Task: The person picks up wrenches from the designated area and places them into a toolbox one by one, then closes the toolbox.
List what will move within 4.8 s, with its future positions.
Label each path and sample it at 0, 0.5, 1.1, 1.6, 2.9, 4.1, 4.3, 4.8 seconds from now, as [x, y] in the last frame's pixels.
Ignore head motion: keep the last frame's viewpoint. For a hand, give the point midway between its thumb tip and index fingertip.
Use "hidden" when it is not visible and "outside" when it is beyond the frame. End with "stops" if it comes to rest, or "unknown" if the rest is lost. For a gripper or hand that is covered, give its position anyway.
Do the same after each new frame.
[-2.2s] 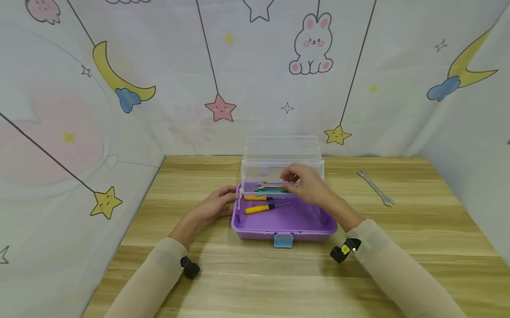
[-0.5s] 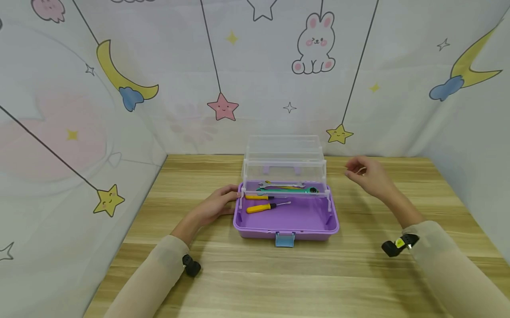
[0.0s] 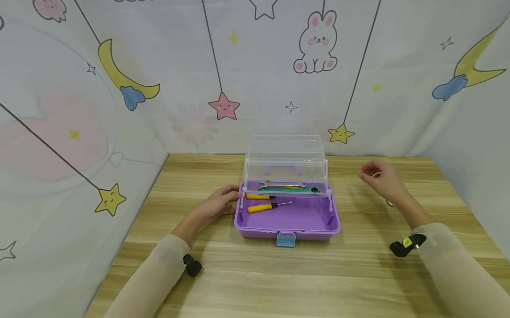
silver open-ended wrench: [379, 188] [379, 188] [379, 188] [376, 187] [377, 188] [367, 178] [360, 173] [340, 163]
right hand: [353, 172] [367, 178] [370, 186] [370, 187] [370, 188] [359, 180] [354, 175] [336, 166]

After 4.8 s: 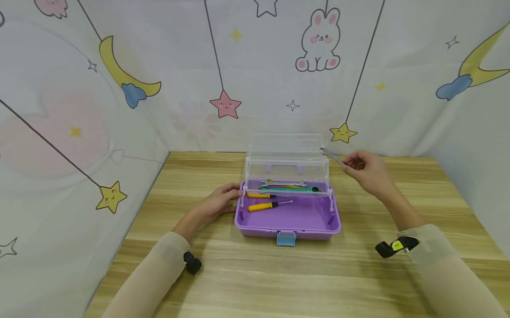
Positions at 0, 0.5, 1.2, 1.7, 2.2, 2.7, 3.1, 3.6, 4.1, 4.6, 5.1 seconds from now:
silver open-ended wrench: [341, 163] [317, 162] [294, 166] [285, 173] [282, 178] [284, 178] [285, 179] [290, 181] stops
left hand: [241, 189] [241, 190] [241, 190] [240, 190] [241, 189] [241, 189] [241, 189] [239, 186] [229, 164] [238, 157] [241, 157]
right hand: [337, 165] [316, 165] [293, 169] [284, 176] [281, 180] [281, 182] [281, 181] [295, 174] [322, 162] [332, 155] [327, 158]

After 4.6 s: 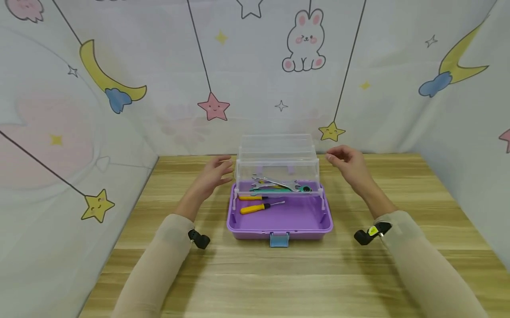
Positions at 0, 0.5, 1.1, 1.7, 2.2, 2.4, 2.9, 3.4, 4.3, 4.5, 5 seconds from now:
left hand: [228, 159] [231, 159] [234, 167] [235, 167] [234, 168] [234, 167] [232, 159] [228, 151] [224, 151] [225, 154] [227, 160]
right hand: [321, 154] [317, 157] [309, 165] [309, 168] [309, 168] [310, 167] [312, 161] [317, 154] [322, 153] [322, 155] [322, 158]

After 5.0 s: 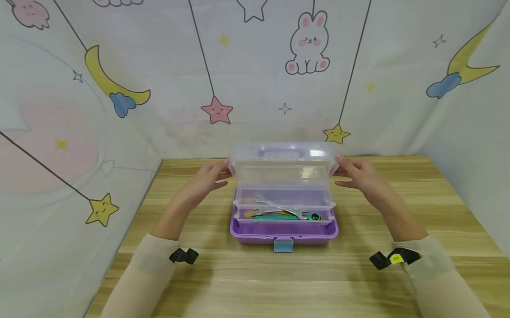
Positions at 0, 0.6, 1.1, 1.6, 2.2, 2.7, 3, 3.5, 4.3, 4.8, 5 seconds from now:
purple toolbox with clear lid and blue latch: [284, 200] [284, 201] [284, 203] [285, 191] [283, 185] stops
left hand: [230, 163] [229, 171] [233, 176] [238, 177] [242, 180] [243, 181] [239, 172] [238, 160] stops
right hand: [327, 161] [327, 170] [327, 174] [323, 175] [316, 180] [315, 180] [315, 177] [298, 191] [284, 213] stops

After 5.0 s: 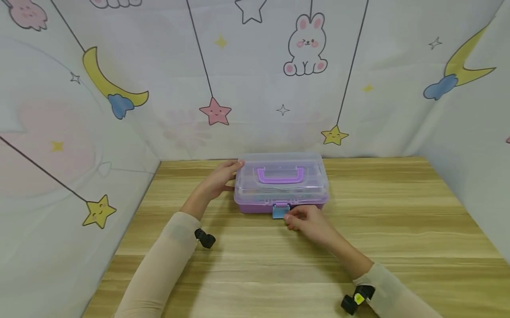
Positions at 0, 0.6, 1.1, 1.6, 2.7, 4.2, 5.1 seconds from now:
right hand: [280, 217] [284, 215] [283, 218] [281, 219] [280, 204] [280, 207] [281, 211]

